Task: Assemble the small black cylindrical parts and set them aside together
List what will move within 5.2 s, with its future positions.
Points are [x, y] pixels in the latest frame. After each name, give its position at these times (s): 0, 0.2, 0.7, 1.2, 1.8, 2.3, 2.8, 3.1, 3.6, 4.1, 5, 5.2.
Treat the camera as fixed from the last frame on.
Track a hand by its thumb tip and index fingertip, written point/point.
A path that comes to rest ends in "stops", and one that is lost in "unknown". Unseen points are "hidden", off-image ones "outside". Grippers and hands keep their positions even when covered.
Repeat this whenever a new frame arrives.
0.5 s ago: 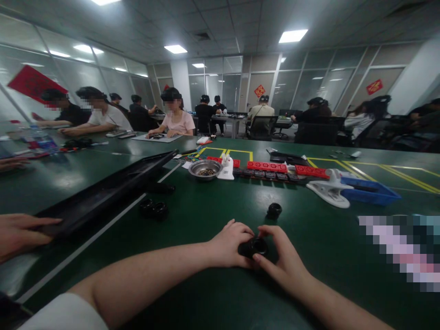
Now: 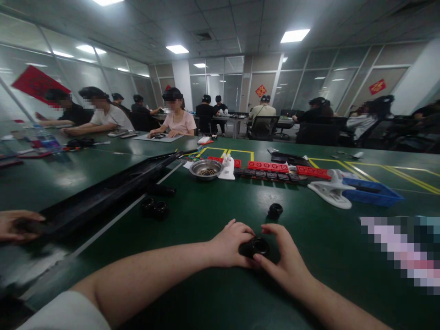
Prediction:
black cylindrical fitting: [254, 247] [253, 246] [254, 247] [254, 247] [253, 247] [254, 247] [254, 248] [254, 247] [262, 251] [270, 249] [266, 248] [265, 250]
left hand: [258, 269]/[259, 247] [257, 270]/[260, 245] [258, 270]/[259, 245] [257, 269]/[258, 246] [257, 269]/[259, 243] [257, 268]/[259, 244] [257, 270]/[259, 243] [258, 270]/[258, 247] [266, 272]/[264, 248] [276, 273]/[272, 248] [274, 273]/[271, 246] [274, 272]/[269, 245]
right hand: [259, 251]/[261, 229] [260, 252]/[257, 233] [258, 250]/[260, 232] [258, 250]/[260, 230] [257, 251]/[258, 233] [259, 251]/[259, 233] [263, 256]/[256, 234] [258, 252]/[260, 234] [267, 263]/[263, 242] [275, 255]/[270, 238] [270, 252]/[266, 237] [275, 260]/[260, 237]

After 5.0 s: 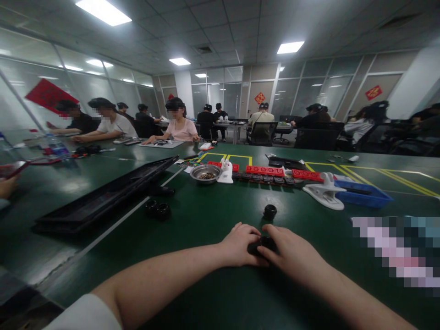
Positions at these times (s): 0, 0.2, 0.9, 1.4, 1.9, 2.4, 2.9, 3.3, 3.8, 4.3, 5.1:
right hand: [263, 247]/[260, 235] [268, 254]/[254, 235] [262, 246]/[260, 224] [273, 255]/[255, 229] [265, 256]/[251, 230] [266, 253]/[258, 224] [265, 247]/[261, 218] [268, 251]/[257, 224] [270, 254]/[257, 228] [269, 256]/[255, 230] [264, 246]/[261, 232]

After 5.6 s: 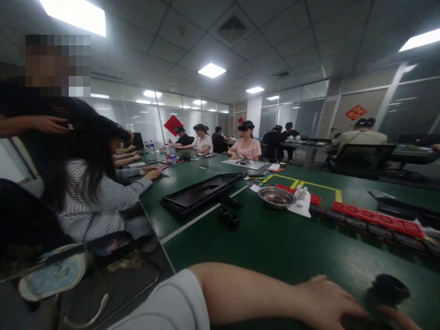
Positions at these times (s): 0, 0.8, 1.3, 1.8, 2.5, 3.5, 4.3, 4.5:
left hand: outside/[372, 328] outside outside outside outside outside/[375, 326] stops

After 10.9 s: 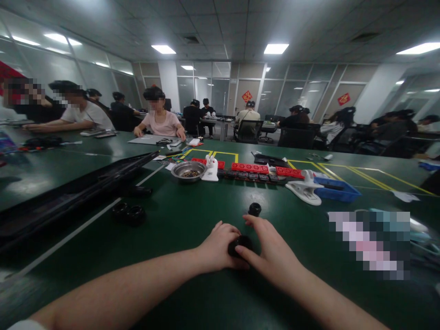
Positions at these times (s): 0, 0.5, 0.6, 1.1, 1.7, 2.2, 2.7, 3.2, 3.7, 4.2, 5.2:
left hand: [248, 270]/[245, 245] [241, 264]/[244, 239] [242, 262]/[242, 239] [242, 263]/[241, 242] [243, 265]/[239, 241] [243, 263]/[238, 239] [241, 262]/[241, 237] [240, 260]/[240, 238] [239, 260]/[240, 238] [239, 260]/[240, 239] [242, 263]/[239, 241]
right hand: [242, 246]/[241, 218] [249, 256]/[236, 229] [244, 254]/[237, 225] [240, 247]/[240, 222] [242, 247]/[241, 223] [243, 249]/[239, 221] [246, 252]/[234, 226] [247, 254]/[235, 226] [245, 256]/[235, 225] [242, 253]/[237, 225] [239, 248]/[240, 222]

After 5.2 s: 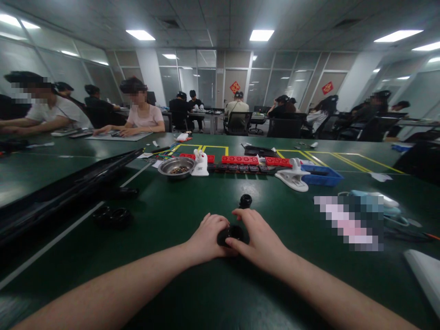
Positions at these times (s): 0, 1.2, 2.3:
black cylindrical fitting: [231, 237] [231, 236] [182, 248]
left hand: [235, 254]/[231, 233] [233, 251]/[232, 230] [188, 263]/[185, 238]

